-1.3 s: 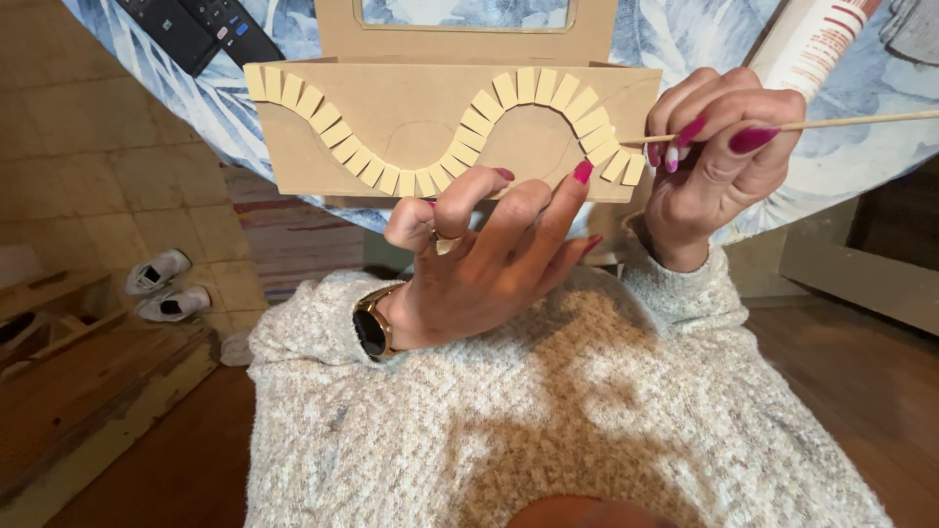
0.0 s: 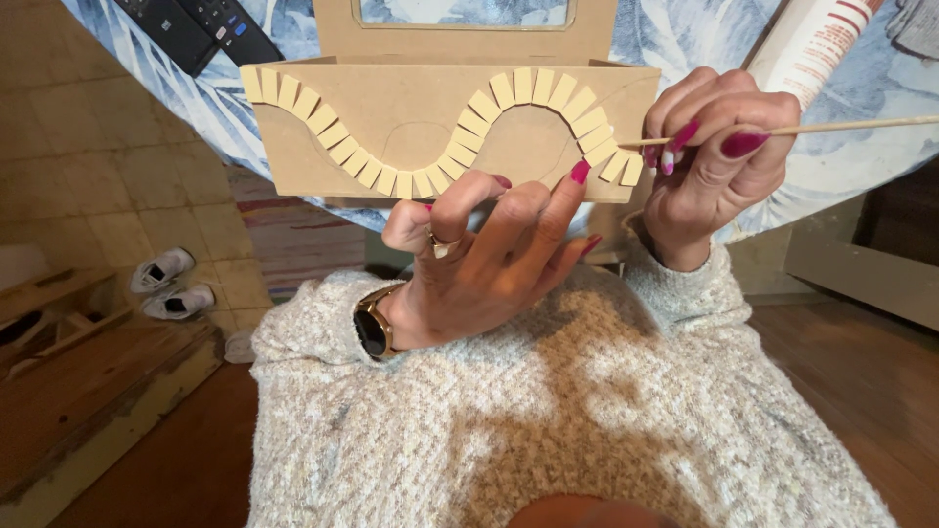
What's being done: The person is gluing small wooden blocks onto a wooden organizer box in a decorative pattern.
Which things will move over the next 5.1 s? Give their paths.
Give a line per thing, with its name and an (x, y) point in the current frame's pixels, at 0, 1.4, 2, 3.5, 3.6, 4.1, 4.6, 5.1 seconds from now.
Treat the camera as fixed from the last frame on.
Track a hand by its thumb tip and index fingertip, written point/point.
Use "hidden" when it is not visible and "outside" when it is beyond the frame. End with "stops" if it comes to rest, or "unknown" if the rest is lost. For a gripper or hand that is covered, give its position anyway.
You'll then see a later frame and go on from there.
thin wooden skewer: (785, 131) (777, 134) (801, 159) hidden hidden hidden hidden hidden
white glue bottle: (810, 44) (810, 44) (810, 44) (810, 44) (810, 44) (728, 60) (761, 215) (753, 181)
small wooden block: (631, 169) (631, 169) (631, 169) (577, 331) (567, 317) (512, 288) stops
left hand: (563, 228)/(562, 177) (571, 237)/(560, 173) (578, 255)/(576, 206) (566, 338)/(591, 311) (556, 323)/(571, 294) (519, 296)/(495, 274) (519, 298)/(497, 272) (517, 289)/(497, 273)
right hand: (746, 142)/(707, 125) (748, 145)/(703, 124) (783, 131)/(755, 137) (608, 308)/(611, 320) (609, 288)/(645, 282) (722, 69)/(738, 64) (810, 291)/(848, 162) (794, 229)/(847, 139)

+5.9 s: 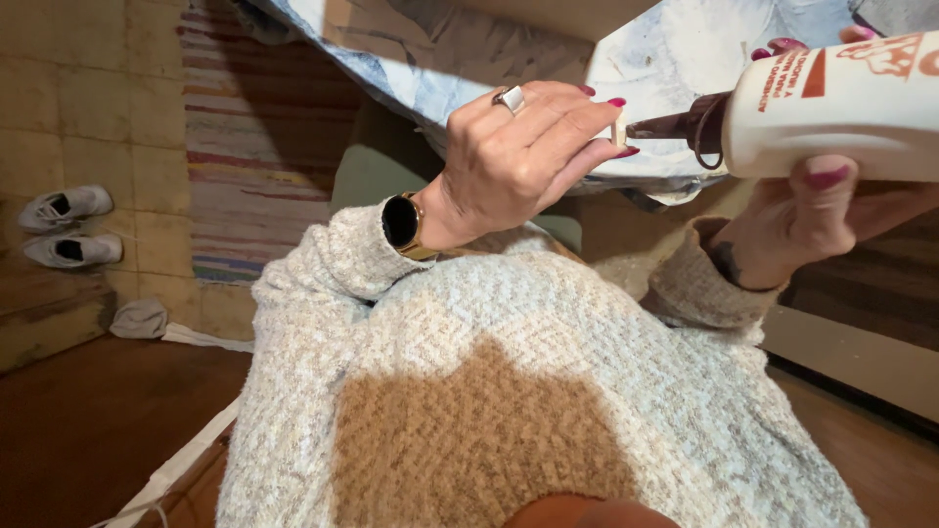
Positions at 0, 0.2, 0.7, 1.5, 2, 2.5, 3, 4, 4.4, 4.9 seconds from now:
white glue bottle: (822, 113) (837, 48) outside (834, 51) stops
small wooden block: (618, 131) (624, 130) (614, 116) (719, 76) (784, 51) (771, 43) (748, 62) (738, 62) stops
left hand: (622, 147)/(609, 110) (623, 148)/(612, 111) (606, 135)/(616, 113) (643, 164)/(647, 150) (633, 276)/(657, 215) (632, 272)/(645, 218) (628, 287)/(650, 240) (628, 295)/(648, 235) (613, 313)/(618, 252) (617, 309)/(614, 251)
right hand: (830, 163)/outside (832, 77)/(935, 12) (784, 24)/outside (645, 143)/(671, 141) (736, 82)/(778, 50) (716, 91)/(766, 44) (706, 116)/(741, 84) (694, 124)/(744, 78) (669, 163)/(732, 66) (600, 174)/(704, 47)

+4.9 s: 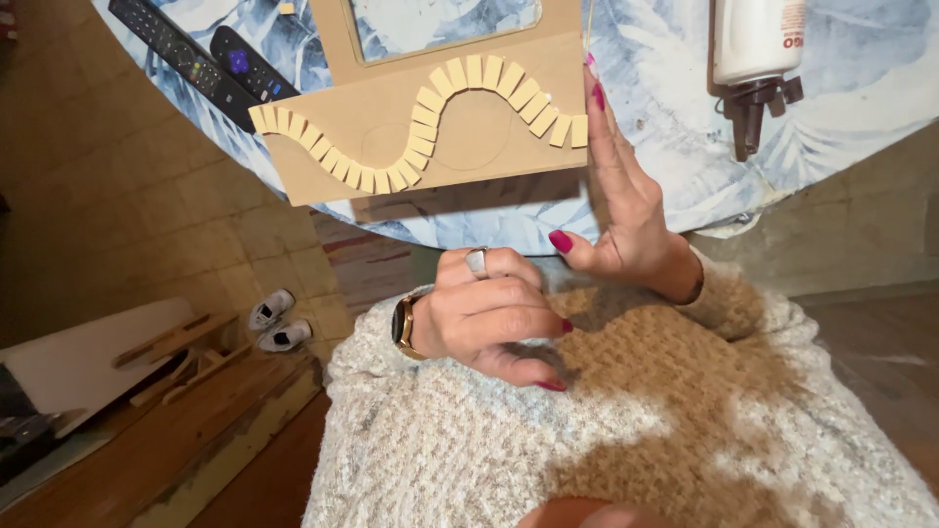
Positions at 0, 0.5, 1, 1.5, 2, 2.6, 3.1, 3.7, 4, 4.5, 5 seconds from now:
thin wooden skewer: hidden hidden hidden hidden hidden hidden (795, 124) (769, 216) (712, 217) (701, 221) (699, 218)
left hand: (565, 374)/(556, 319) (569, 370)/(555, 318) (516, 423)/(515, 343) (499, 431)/(486, 356) (516, 426)/(510, 353) (564, 354)/(549, 317) (589, 274)/(569, 256) (602, 240)/(593, 213) (593, 219)/(591, 184) (585, 221)/(587, 186) (582, 220)/(587, 187)
right hand: (549, 235)/(594, 97) (546, 229)/(596, 97) (602, 130)/(628, 113) (598, 107)/(611, 75) (670, 102)/(677, 60) (714, 44)/(718, 30) outside/(864, 48) (727, 150)/(720, 111) (672, 173)/(649, 137) (654, 176)/(636, 138) (656, 173)/(635, 136)

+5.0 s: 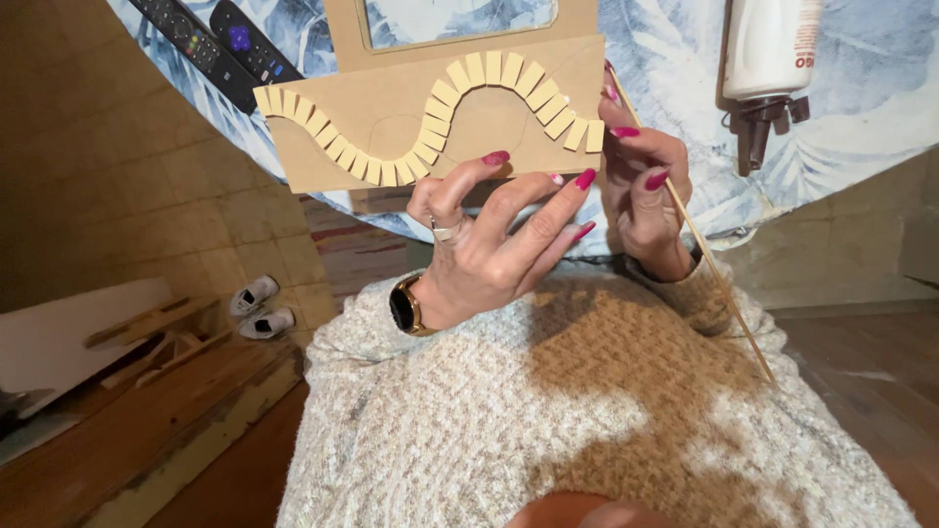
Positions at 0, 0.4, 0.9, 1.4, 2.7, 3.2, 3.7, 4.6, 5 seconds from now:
thin wooden skewer: (690, 223) (865, 116) (738, 128) (722, 159) (707, 72) (715, 83) (721, 89) stops
small wooden block: (594, 136) (594, 136) (594, 136) (594, 136) (591, 149) (591, 154) (589, 158) stops
left hand: (573, 219)/(580, 186) (566, 217)/(572, 193) (559, 223)/(554, 197) (557, 228)/(553, 208) (524, 249)/(534, 239) (530, 250)/(535, 239) stops
right hand: (650, 176)/(631, 137) (787, 132)/(720, 86) (644, 148)/(642, 126) (621, 157)/(634, 139) (594, 170)/(620, 126) (598, 173)/(623, 133) (596, 177)/(622, 138) (592, 179)/(617, 134) (589, 178)/(616, 132)

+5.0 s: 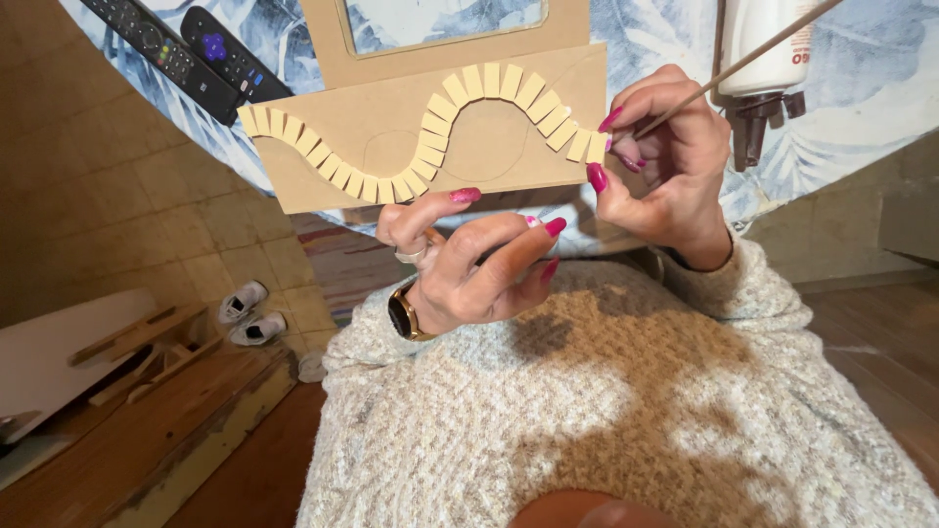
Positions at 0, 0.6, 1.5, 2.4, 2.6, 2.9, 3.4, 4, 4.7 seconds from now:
thin wooden skewer: (737, 66) (794, 82) (782, 46) (780, 38) (779, 50) (777, 54) (778, 56) (776, 50) (785, 72)
left hand: (543, 244)/(546, 236) (553, 222)/(552, 196) (544, 209)/(541, 160) (549, 211)/(534, 159) (547, 212)/(532, 158) (545, 214)/(531, 154) (545, 214)/(532, 158) (544, 217)/(533, 167) (542, 211)/(543, 170)
right hand: (594, 165)/(623, 116) (655, 127)/(668, 99) (598, 156)/(628, 110) (624, 137)/(631, 102) (620, 141)/(625, 107) (613, 150)/(621, 110) (616, 151)/(621, 115) stops

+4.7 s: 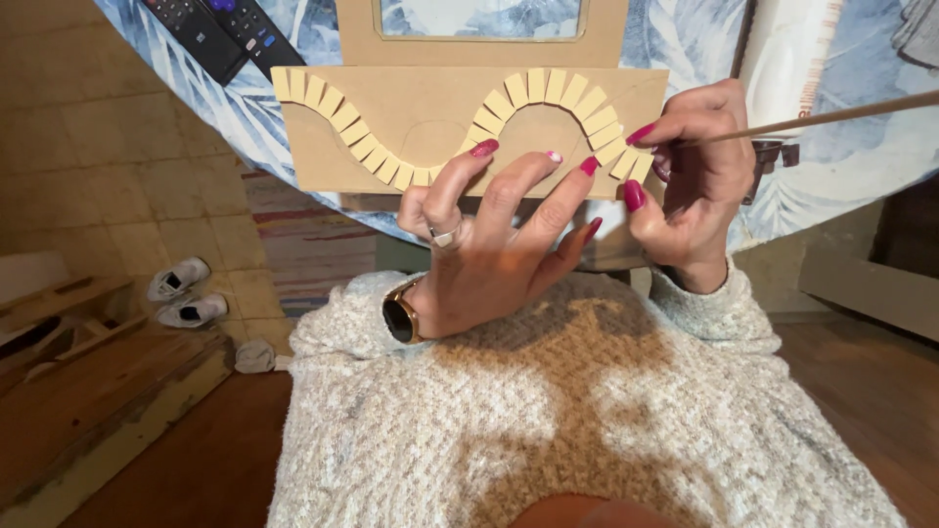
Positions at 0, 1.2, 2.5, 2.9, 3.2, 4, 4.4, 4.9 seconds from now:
thin wooden skewer: (803, 122) (801, 123) (802, 116) (685, 73) (731, 121) (849, 246) (761, 65) hidden
white glue bottle: (792, 59) (792, 59) (792, 59) (792, 59) (792, 59) (792, 59) (803, 58) (900, 107)
small wooden block: (610, 150) (610, 150) (610, 150) (630, 147) (703, 173) (656, 267) (651, 266) (642, 241)
left hand: (561, 222)/(574, 181) (560, 225)/(575, 182) (558, 228)/(574, 186) (550, 248)/(561, 220) (572, 283)/(552, 292) (630, 269)/(659, 260) (639, 279)/(641, 261) (633, 252)/(630, 236)
right hand: (633, 177)/(651, 139) (637, 176)/(654, 140) (638, 175)/(656, 135) (618, 153)/(678, 135) (691, 172)/(743, 155) (661, 287)/(688, 269) (815, 81)/(862, 68) (936, 127)/(848, 101)

